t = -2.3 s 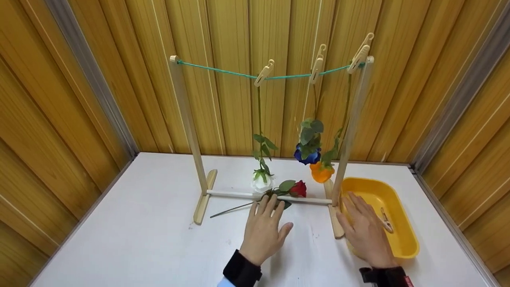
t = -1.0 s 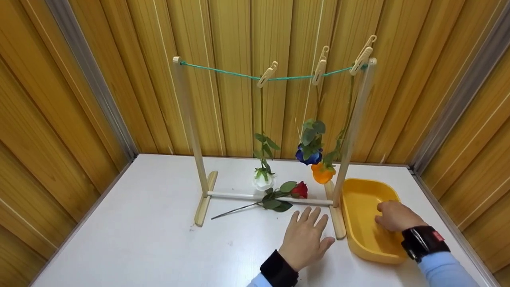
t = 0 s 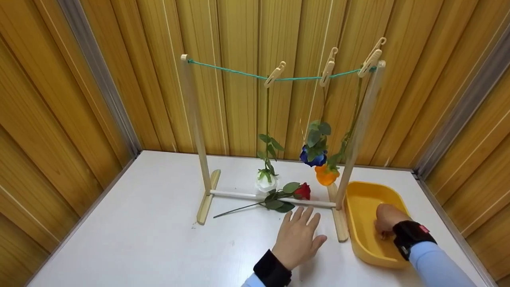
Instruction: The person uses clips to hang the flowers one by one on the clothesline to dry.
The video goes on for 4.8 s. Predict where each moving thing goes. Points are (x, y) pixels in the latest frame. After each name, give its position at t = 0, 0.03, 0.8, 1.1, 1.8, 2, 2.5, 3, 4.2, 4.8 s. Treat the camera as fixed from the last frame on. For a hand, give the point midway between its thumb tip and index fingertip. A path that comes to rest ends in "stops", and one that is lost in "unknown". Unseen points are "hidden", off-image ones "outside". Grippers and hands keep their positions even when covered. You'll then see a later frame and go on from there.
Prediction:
beige plastic clothes clip: hidden hidden hidden (348, 189) (315, 209) (307, 209) (303, 210) (302, 215) (318, 212) (329, 208)
left hand: (328, 228) (327, 228) (307, 221) (298, 214) (303, 213) (308, 217) (308, 222) (305, 226) (285, 217) (263, 209)
right hand: (385, 232) (385, 232) (365, 209) (350, 198) (317, 209) (311, 214) (307, 218) (308, 216) (318, 213) (329, 208)

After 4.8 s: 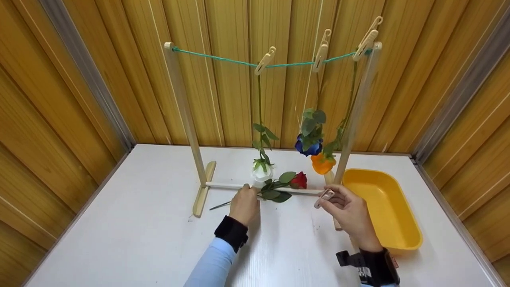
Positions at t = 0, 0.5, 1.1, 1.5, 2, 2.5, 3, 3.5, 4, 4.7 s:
red artificial rose: (275, 187) (275, 186) (282, 200) (285, 217) (288, 221) (288, 222) (288, 220) (288, 221) (282, 227) (269, 225)
left hand: (259, 199) (256, 201) (257, 209) (259, 219) (261, 224) (258, 218) (259, 222) (257, 222) (255, 214) (247, 192)

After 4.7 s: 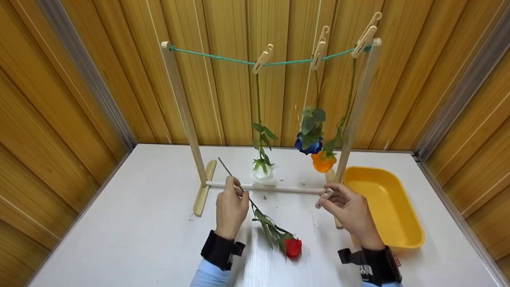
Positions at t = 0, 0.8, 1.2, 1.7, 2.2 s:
red artificial rose: (269, 224) (252, 208) (242, 199) (234, 176) (227, 162)
beige plastic clothes clip: (324, 198) (322, 199) (323, 195) (311, 165) (289, 129)
left hand: (247, 192) (243, 181) (238, 167) (237, 145) (231, 130)
right hand: (325, 196) (324, 197) (324, 193) (311, 165) (289, 134)

